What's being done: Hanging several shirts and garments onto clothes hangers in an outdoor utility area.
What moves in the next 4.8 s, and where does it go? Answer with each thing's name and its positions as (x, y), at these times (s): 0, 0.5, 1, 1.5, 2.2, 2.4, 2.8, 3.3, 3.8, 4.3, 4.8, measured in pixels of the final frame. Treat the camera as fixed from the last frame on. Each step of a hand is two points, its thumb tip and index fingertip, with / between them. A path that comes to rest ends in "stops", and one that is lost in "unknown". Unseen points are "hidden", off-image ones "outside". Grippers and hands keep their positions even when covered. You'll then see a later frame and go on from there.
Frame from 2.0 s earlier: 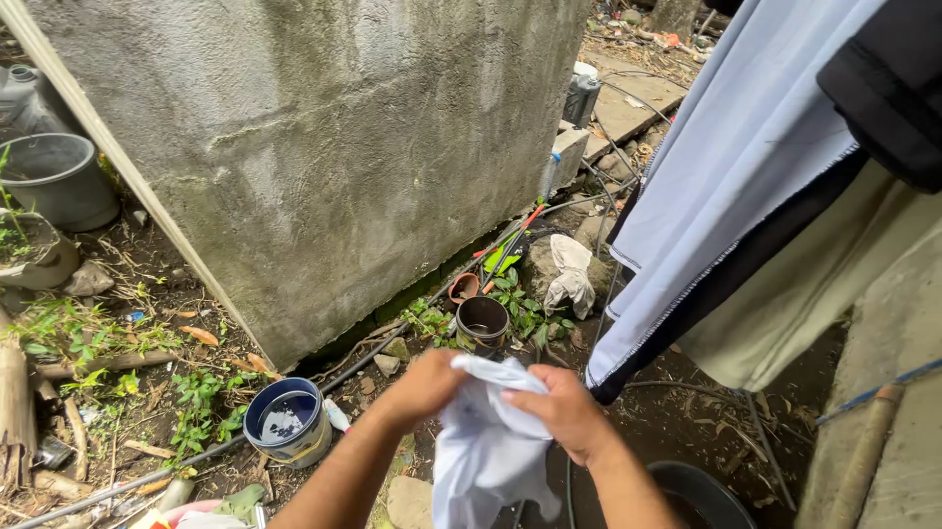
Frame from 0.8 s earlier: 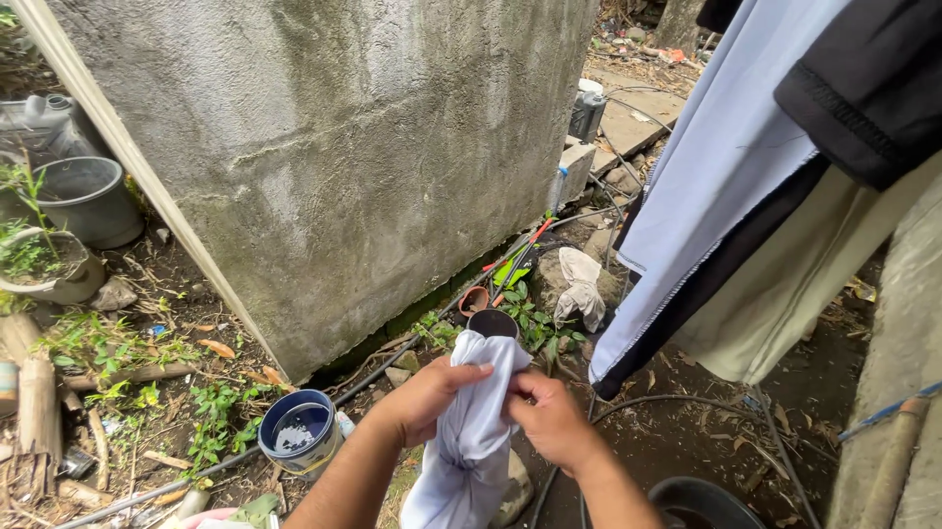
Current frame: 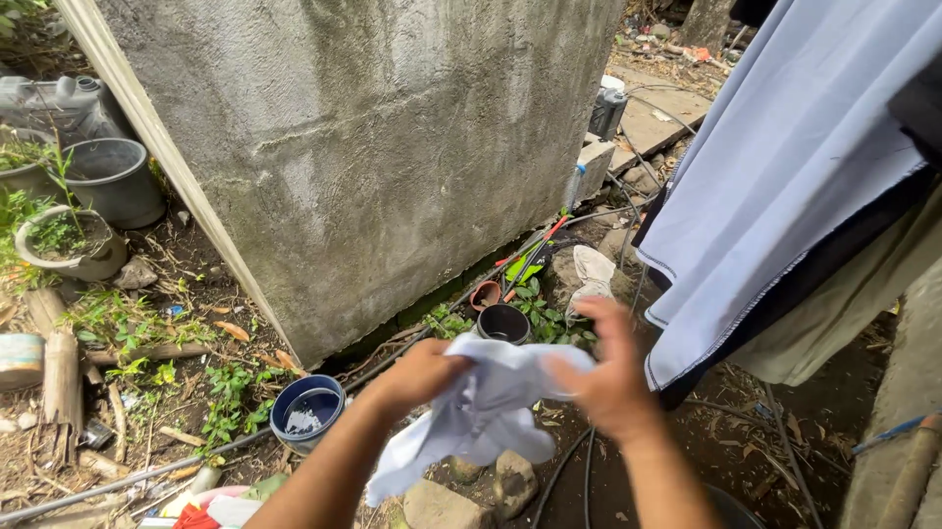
white T-shirt: (478, 400) (462, 431) (498, 407) (501, 430) (487, 408) (489, 400) (463, 409) (486, 354) (496, 408) (470, 408) (501, 411)
left hand: (467, 364)/(472, 376) (432, 361)/(443, 369) (480, 354)/(497, 357) (502, 391)/(502, 372) (467, 368)/(476, 372) (473, 344)/(491, 355) (479, 348)/(488, 353) (324, 368)/(319, 377) (401, 321)/(434, 328) (434, 339)/(440, 323) (409, 319)/(404, 310)
right hand: (547, 358)/(577, 306) (492, 399)/(484, 386) (512, 399)/(506, 376) (521, 383)/(515, 368) (512, 395)/(502, 368) (526, 387)/(534, 355) (511, 374)/(494, 381) (712, 263)/(690, 273) (590, 335)/(605, 322) (576, 339)/(569, 319) (578, 358)/(569, 364)

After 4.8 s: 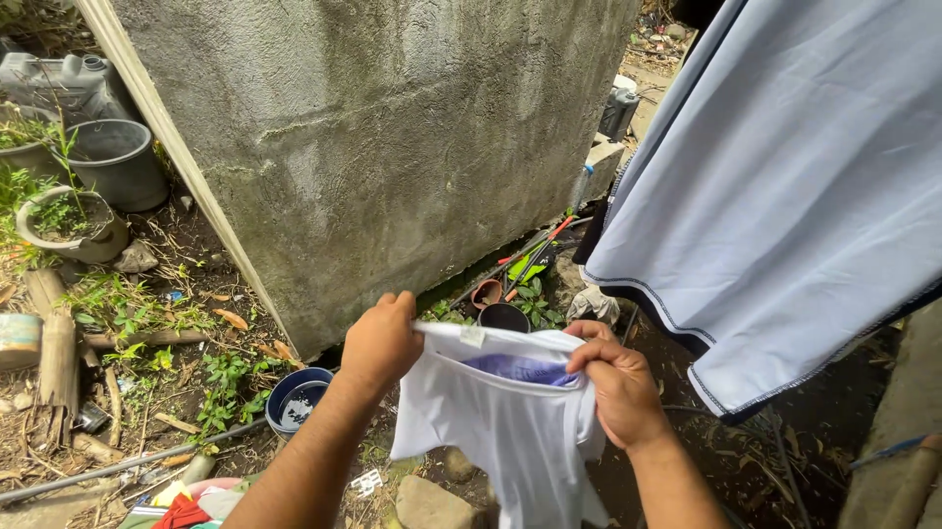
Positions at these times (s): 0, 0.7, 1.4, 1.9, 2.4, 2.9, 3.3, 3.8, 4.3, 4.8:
white T-shirt: (503, 419) (512, 402) (524, 400) (498, 239) outside outside outside (288, 88) (329, 183) (362, 241)
left hand: (414, 321)/(409, 311) (476, 303)/(471, 294) (448, 290)/(447, 293) (470, 136)/(475, 143) outside unknown
right hand: (585, 369)/(575, 375) (601, 368)/(607, 357) (623, 345)/(632, 351) (628, 239)/(631, 234) unknown

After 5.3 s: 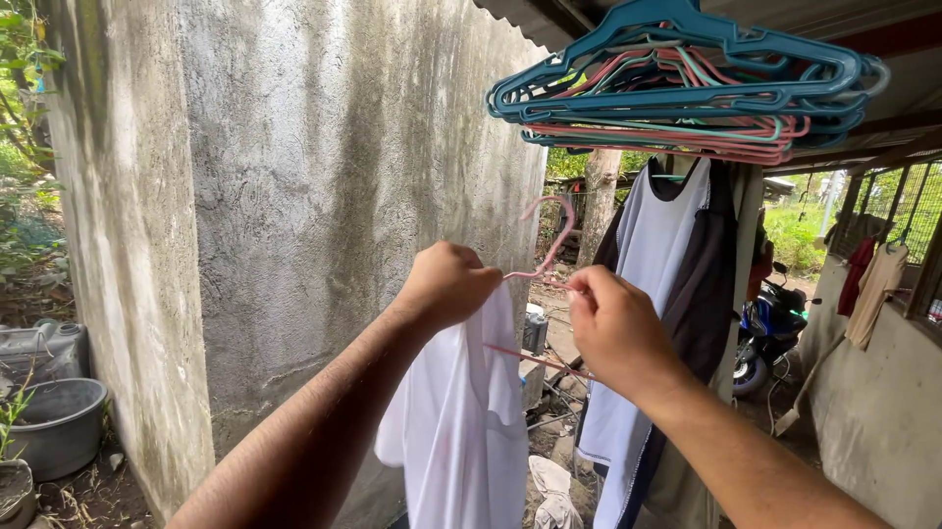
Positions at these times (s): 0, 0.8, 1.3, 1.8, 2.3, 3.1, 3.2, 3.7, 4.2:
white T-shirt: (459, 419) (462, 432) (458, 474) (538, 481) (559, 440) (601, 411) (605, 413) (601, 406) (616, 392)
pink wire hanger: (537, 312) (559, 312) (500, 347) (519, 325) (546, 292) (566, 284) (573, 286) (584, 289) (639, 271)
left hand: (488, 276)/(476, 289) (488, 295)/(493, 280) (422, 335)/(429, 327) (455, 342)/(458, 323) (498, 311)/(498, 295) (535, 300)/(538, 285) (534, 300)/(534, 285) (541, 300)/(544, 287) (557, 276)/(551, 276)
right hand: (569, 293)/(571, 289) (514, 397)/(522, 421) (589, 392)/(585, 382) (602, 347)/(584, 332) (668, 307)/(638, 318) (715, 323)/(691, 326) (713, 325)/(696, 321) (695, 304)/(690, 285) (692, 289)/(696, 286)

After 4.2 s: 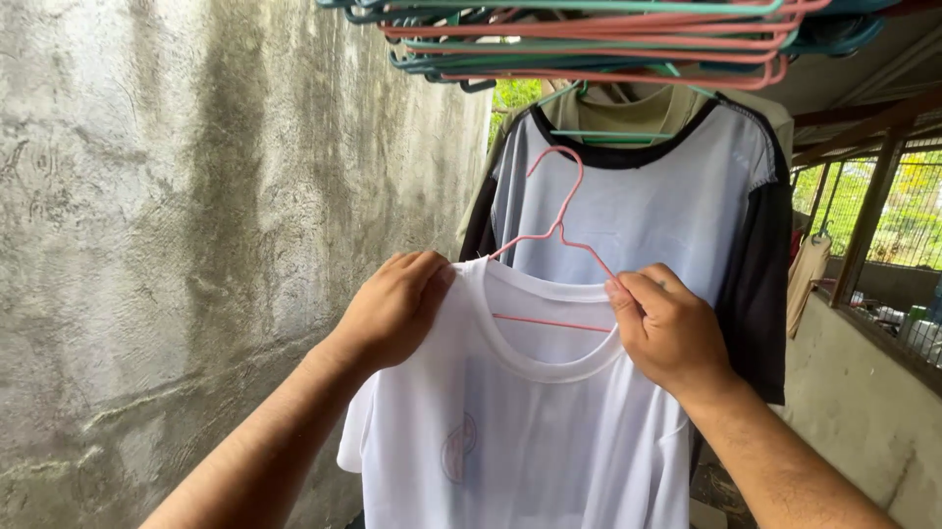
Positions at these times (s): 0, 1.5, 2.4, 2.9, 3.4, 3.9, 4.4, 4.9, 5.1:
white T-shirt: (523, 419) (588, 273) (584, 296) (579, 359) stops
pink wire hanger: (556, 269) (613, 142) (594, 131) hidden hidden hidden hidden hidden hidden
left hand: (446, 274)/(443, 275) (518, 215)/(499, 149) (416, 270)/(406, 273) (362, 381)/(353, 377) outside outside outside outside outside
right hand: (607, 287)/(613, 284) (674, 93)/(691, 59) (735, 302)/(737, 276) (824, 403)/(840, 392) outside outside outside outside outside

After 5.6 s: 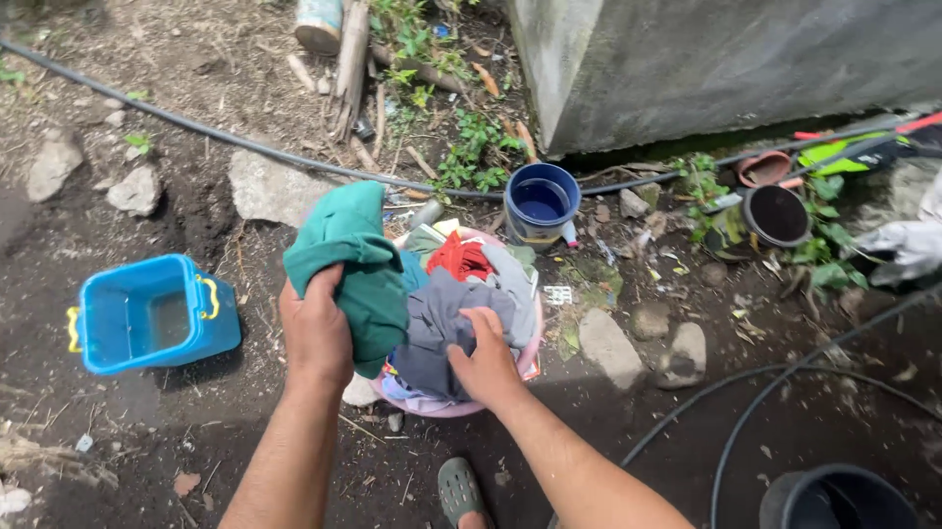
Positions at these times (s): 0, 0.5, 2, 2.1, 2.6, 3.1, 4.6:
green shirt with striped collar: (353, 264) (759, 333) outside outside outside outside hidden
gray garment: (446, 323) (524, 410) hidden hidden hidden hidden hidden
left hand: (333, 261)/(341, 243) (811, 254)/(741, 222) outside outside outside outside unknown
right hand: (455, 353)/(468, 312) (772, 359)/(783, 328) outside outside outside outside unknown

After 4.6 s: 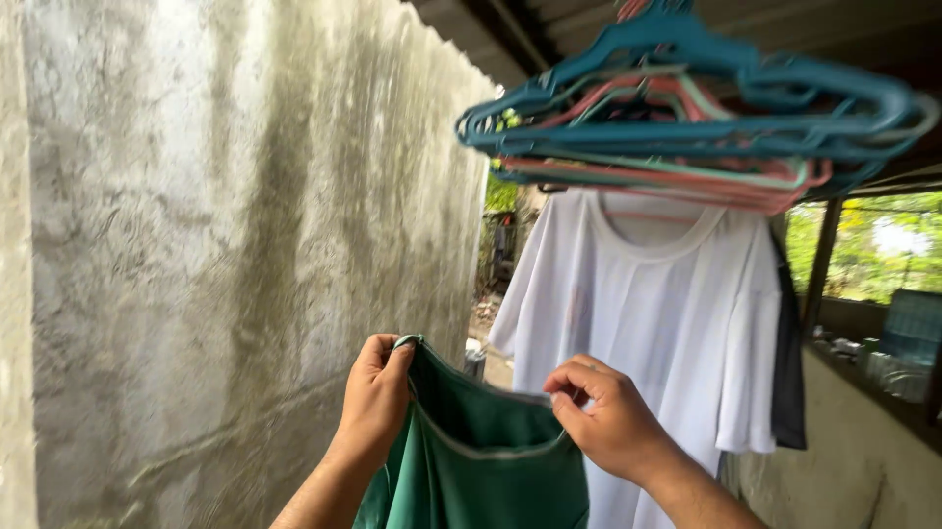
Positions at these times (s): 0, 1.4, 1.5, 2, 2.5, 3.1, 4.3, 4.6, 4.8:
green shirt with striped collar: (478, 470) (448, 311) (451, 309) (494, 285) (500, 285) (496, 292) stops
bunch of blue and pink hangers: (677, 125) (605, 104) (613, 102) (617, 92) (630, 86) (635, 89) (618, 98) stops
left hand: (407, 344)/(414, 350) (515, 144)/(499, 99) (534, 147)/(521, 89) (572, 137)/(577, 103) (571, 139)/(573, 87) (574, 151)/(580, 101) (566, 149)/(567, 100) stops
right hand: (556, 397)/(550, 396) (717, 41)/(686, 46) (710, 52)/(684, 57) (677, 18)/(646, 48) (663, 33)/(640, 28) (614, 94)/(628, 93) (664, 86)/(679, 68) (669, 72)/(678, 65) (671, 65)/(677, 66)

